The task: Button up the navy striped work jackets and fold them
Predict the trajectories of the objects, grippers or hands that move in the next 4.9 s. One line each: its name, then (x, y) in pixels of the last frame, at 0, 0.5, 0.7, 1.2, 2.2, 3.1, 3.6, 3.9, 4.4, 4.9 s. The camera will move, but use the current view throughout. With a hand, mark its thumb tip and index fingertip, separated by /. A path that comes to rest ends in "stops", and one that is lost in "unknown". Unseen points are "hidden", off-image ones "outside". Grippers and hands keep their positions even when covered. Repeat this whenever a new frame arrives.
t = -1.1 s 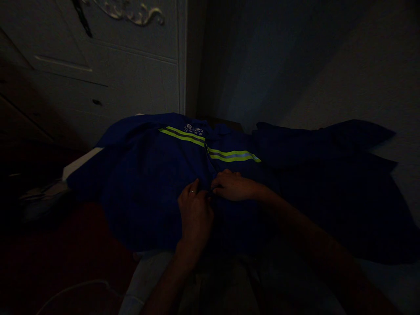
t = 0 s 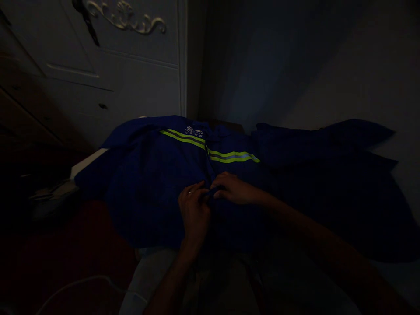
left hand: (204, 195)/(210, 193) (205, 198)/(210, 192) (212, 198)/(210, 194) (204, 194)/(209, 193) (205, 201)/(207, 195) (207, 166)/(207, 168) (208, 159)/(209, 163) (208, 159)/(207, 165) (211, 165)/(212, 166) (213, 164)/(211, 168)
right hand: (215, 196)/(209, 191) (215, 195)/(210, 192) (216, 194)/(210, 193) (214, 194)/(209, 192) (226, 171)/(226, 173) (227, 163)/(222, 166) (213, 162)/(214, 162) (212, 162)/(213, 160) (212, 161)/(210, 160) (214, 165)/(212, 163)

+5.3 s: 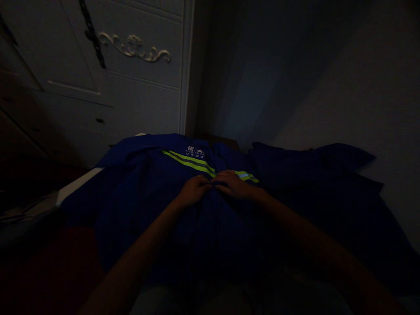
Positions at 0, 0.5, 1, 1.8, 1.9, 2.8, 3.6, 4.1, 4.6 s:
left hand: (211, 186)/(210, 189) (212, 187)/(211, 190) (210, 185)/(210, 191) (213, 185)/(213, 188) (214, 182)/(214, 185) (219, 183)/(209, 190) (215, 171)/(213, 169) (209, 168)/(210, 169) (211, 165)/(215, 166)
right hand: (216, 187)/(210, 184) (218, 187)/(211, 184) (219, 184)/(212, 186) (216, 183)/(213, 180) (217, 184)/(213, 179) (220, 164)/(222, 163) (223, 163)/(221, 156) (218, 170)/(212, 164) (223, 165)/(217, 162)

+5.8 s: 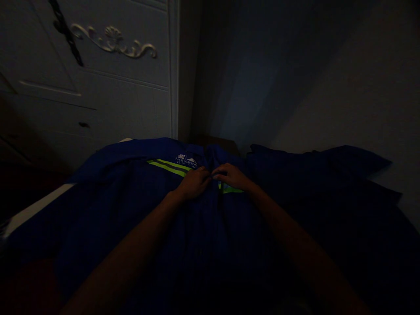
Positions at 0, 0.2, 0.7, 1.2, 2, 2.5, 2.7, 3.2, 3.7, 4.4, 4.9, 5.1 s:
left hand: (210, 178)/(210, 180) (208, 178)/(210, 182) (208, 179)/(211, 182) (211, 177)/(210, 179) (209, 175)/(207, 177) (210, 176)/(205, 177) (208, 172)/(203, 174) (206, 171)/(206, 171) (213, 185)/(210, 181) (213, 182)/(210, 181) (206, 168)/(206, 173) (215, 179)/(209, 172)
right hand: (213, 177)/(210, 176) (215, 178)/(211, 176) (220, 178)/(211, 176) (214, 176)/(210, 176) (210, 170)/(208, 167) (209, 169)/(210, 163) (210, 167)/(213, 162) (214, 166)/(213, 166) (220, 169)/(217, 161) (216, 172)/(214, 169) (220, 170)/(214, 167) (224, 171)/(216, 160)

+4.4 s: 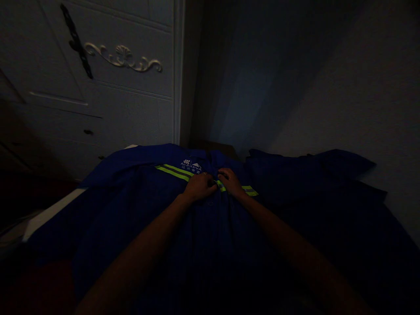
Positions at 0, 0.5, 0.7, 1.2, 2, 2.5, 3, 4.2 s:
navy work jacket with yellow reflective stripes: (194, 224) (194, 228) (194, 229) (198, 221) (209, 215) (198, 229) (195, 238) (193, 250)
left hand: (215, 185)/(213, 184) (209, 171)/(208, 177) (217, 182)/(211, 176) (179, 159)/(173, 152) (154, 139)/(145, 143) (201, 173)/(193, 169) (197, 297)/(202, 270) (174, 302)/(175, 292)
right hand: (218, 175)/(216, 172) (221, 173)/(215, 171) (225, 174)/(218, 164) (239, 162)/(240, 155) (282, 144)/(279, 145) (235, 187)/(222, 183) (215, 202)/(208, 207) (196, 227)/(195, 225)

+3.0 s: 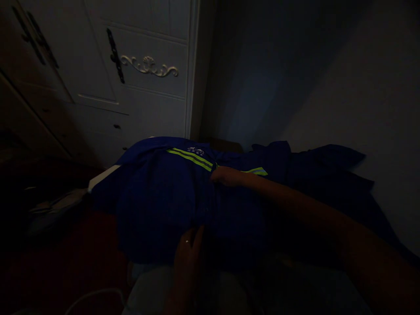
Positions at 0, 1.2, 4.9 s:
left hand: (198, 243)/(202, 226) (182, 242)/(183, 241) (180, 263)/(181, 249)
right hand: (216, 181)/(211, 185) (200, 196)/(199, 196) (261, 189)/(246, 184)

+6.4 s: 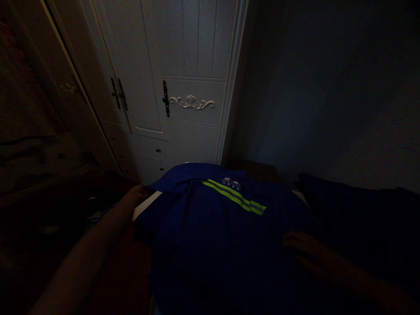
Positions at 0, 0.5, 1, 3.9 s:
navy work jacket with yellow reflective stripes: (223, 241) (238, 267) (249, 271) (233, 238)
right hand: (293, 258)/(280, 246) (298, 264)/(282, 236) outside (283, 184)/(286, 181)

